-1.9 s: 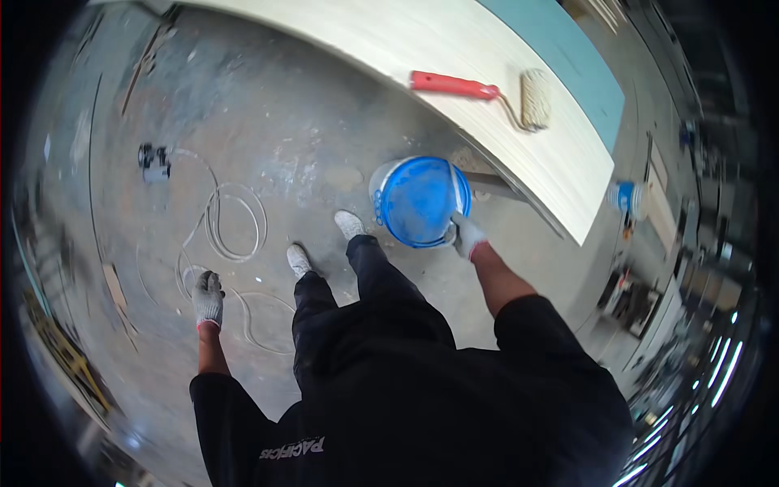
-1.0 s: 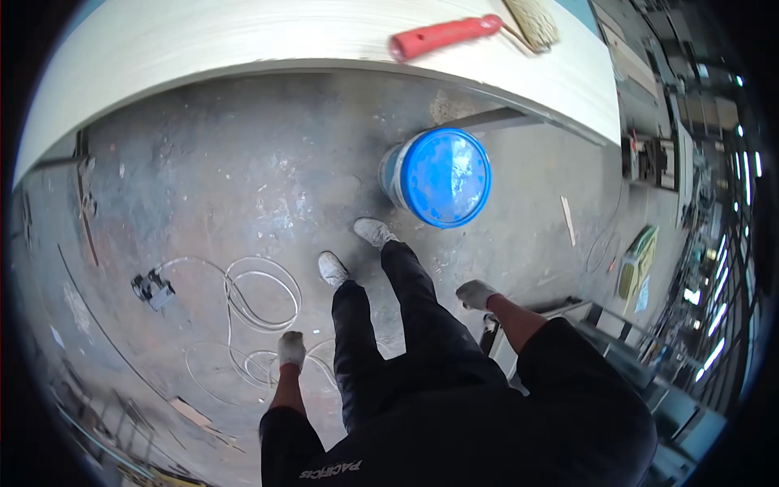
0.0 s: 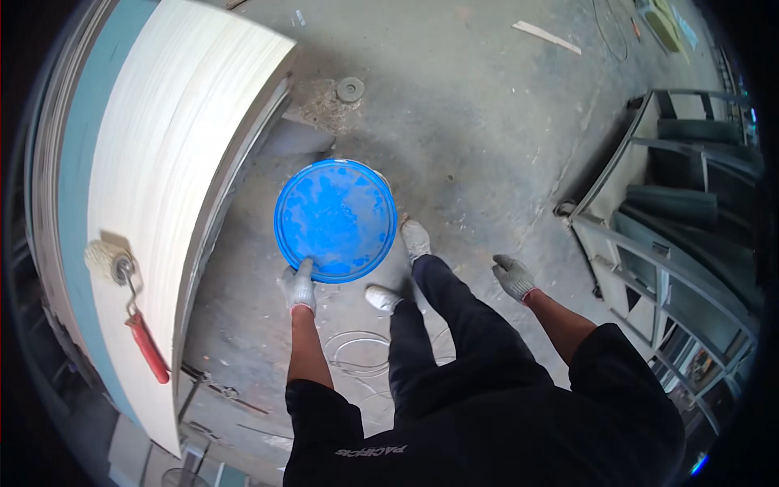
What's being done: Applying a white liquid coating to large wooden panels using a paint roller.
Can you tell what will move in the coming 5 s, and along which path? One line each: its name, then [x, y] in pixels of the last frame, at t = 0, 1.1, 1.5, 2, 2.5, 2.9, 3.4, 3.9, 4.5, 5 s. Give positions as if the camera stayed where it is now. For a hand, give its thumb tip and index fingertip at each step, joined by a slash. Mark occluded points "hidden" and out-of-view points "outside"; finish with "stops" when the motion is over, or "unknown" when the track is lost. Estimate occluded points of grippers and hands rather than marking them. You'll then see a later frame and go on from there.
blue plastic bucket lid: [335, 220] [515, 260] [545, 215] [557, 238] [561, 236] [567, 238] stops
paint roller with red handle: [131, 310] [131, 310] [131, 310] [131, 310] [131, 310] [131, 310] [139, 293] [157, 291] [327, 236] [345, 207]
left hand: [309, 257]/[309, 263] [495, 297]/[503, 278] [478, 305]/[474, 289] [484, 291]/[475, 282] [462, 302]/[456, 297] [394, 316]/[391, 315] [169, 356]/[142, 346] [192, 372]/[174, 347] [322, 277]/[310, 272] [338, 228]/[329, 224]
right hand: [495, 267]/[497, 259] [520, 268]/[513, 266] [546, 238]/[544, 235] [574, 251]/[574, 241] [560, 248]/[565, 235] [514, 264]/[510, 271] [433, 260]/[433, 248] [461, 307]/[460, 299] [474, 339]/[470, 337] [450, 393]/[445, 396]

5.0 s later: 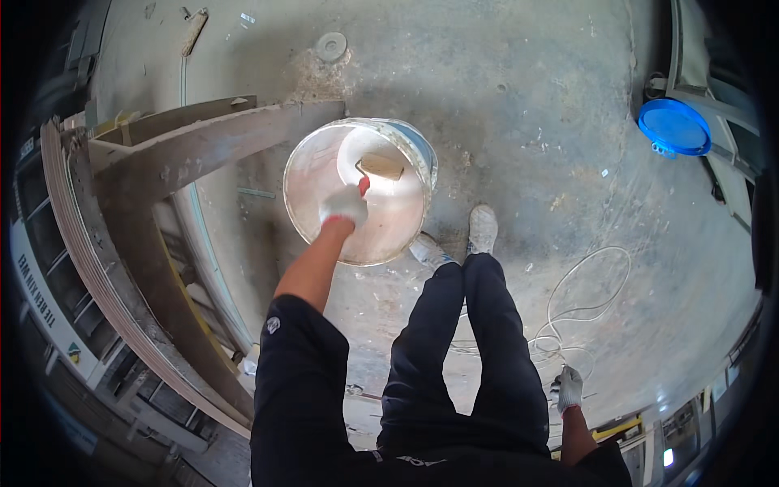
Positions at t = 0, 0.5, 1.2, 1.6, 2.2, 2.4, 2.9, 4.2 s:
paint roller with red handle: [371, 175] [355, 200] [355, 170] [351, 193] [367, 179] [349, 198] [317, 263] [315, 275]
left hand: [369, 205]/[362, 203] [345, 221]/[344, 210] [353, 195]/[344, 190] [346, 202]/[337, 201] [361, 195]/[354, 191] [340, 236]/[330, 223] [329, 300]/[308, 291] [334, 306]/[343, 303]
right hand: [566, 368]/[561, 371] [544, 369]/[538, 372] [543, 360]/[540, 357] [536, 363]/[531, 361] [545, 361]/[539, 365] [558, 357]/[554, 355] [570, 330]/[565, 329] [544, 365]/[542, 360]

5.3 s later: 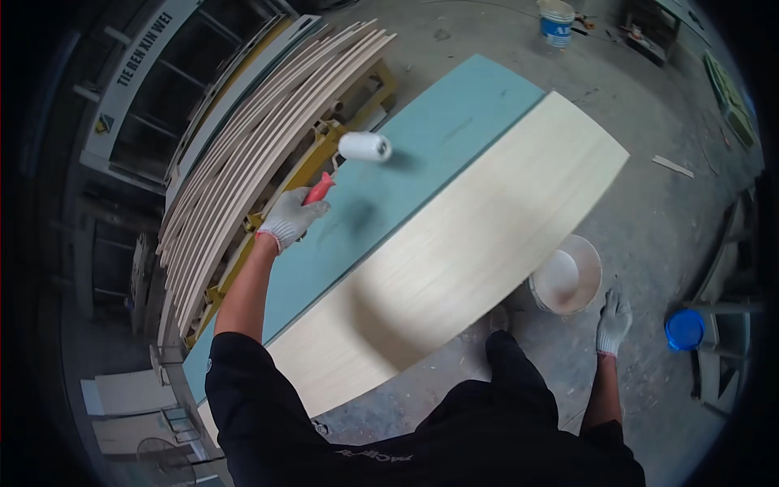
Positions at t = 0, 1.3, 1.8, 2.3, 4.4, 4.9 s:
paint roller with red handle: [343, 163] [417, 123] [302, 245] [219, 346] [349, 184] [250, 307]
left hand: [326, 201]/[318, 201] [395, 139]/[386, 133] [278, 268]/[276, 256] [203, 361]/[201, 346] [335, 208]/[332, 199] [235, 320]/[234, 305]
right hand: [614, 291]/[610, 295] [508, 209]/[513, 208] [428, 247]/[439, 245] [368, 319]/[385, 327] [364, 322]/[369, 318] [317, 347]/[334, 355]

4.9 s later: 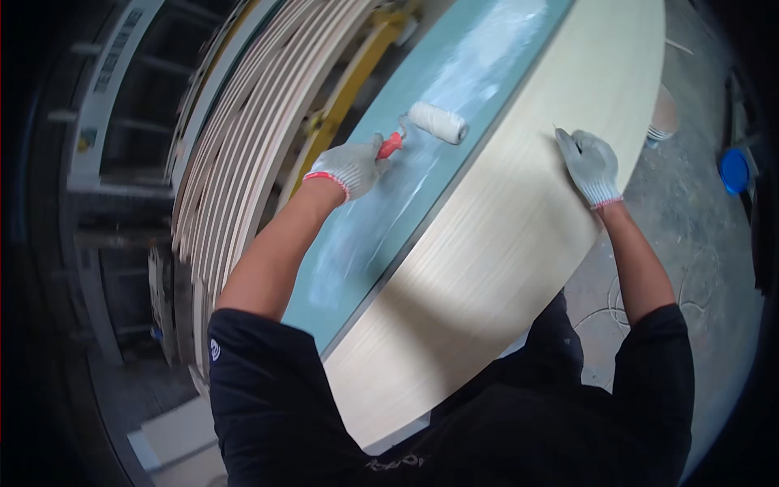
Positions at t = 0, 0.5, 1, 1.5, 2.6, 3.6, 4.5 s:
paint roller with red handle: [415, 131] [272, 370] [318, 283] [337, 258] [316, 310] [270, 379] [267, 385]
left hand: [385, 166]/[374, 149] [258, 389]/[250, 371] [300, 317]/[294, 297] [318, 295]/[308, 277] [297, 333]/[291, 308] [259, 398]/[252, 383] [257, 402]/[251, 390]
right hand: [564, 130]/[575, 148] [491, 230]/[513, 241] [496, 228]/[516, 236] [489, 232]/[510, 240] [493, 238]/[506, 249] [407, 329]/[430, 331] [401, 334]/[425, 329]

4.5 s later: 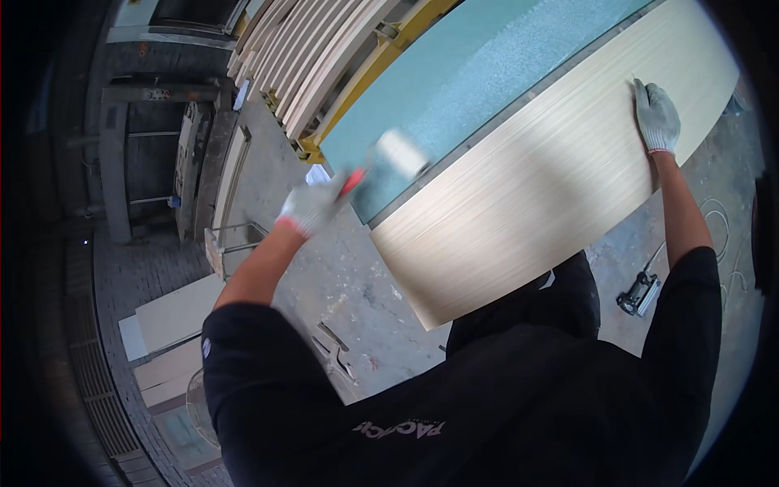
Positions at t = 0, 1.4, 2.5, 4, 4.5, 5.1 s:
paint roller with red handle: [381, 161] [424, 122] [360, 183] [351, 196] [334, 180] [462, 81]
left hand: [349, 194]/[344, 171] [389, 146]/[389, 113] [328, 216]/[323, 192] [353, 224]/[341, 210] [341, 204]/[336, 196] [461, 139]/[438, 111]

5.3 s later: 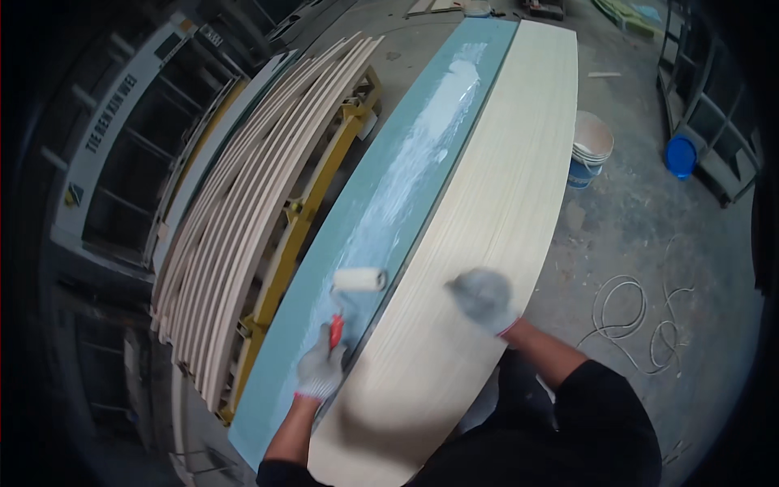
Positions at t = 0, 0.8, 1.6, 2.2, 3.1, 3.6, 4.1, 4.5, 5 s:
paint roller with red handle: [347, 301] [442, 94] [257, 421] [239, 444] [233, 455] [229, 447] [241, 464] outside outside
left hand: [338, 351]/[319, 326] [428, 113]/[419, 108] [250, 450]/[240, 432] [237, 465]/[229, 451] [250, 477]/[242, 472] [245, 472]/[240, 470] [255, 486]/[247, 481] outside outside
right hand: [448, 288]/[463, 294] [511, 183]/[514, 181] [398, 370]/[402, 363] [410, 358]/[416, 347] [417, 349]/[425, 339] [417, 351]/[424, 342] [414, 347]/[424, 338] stops

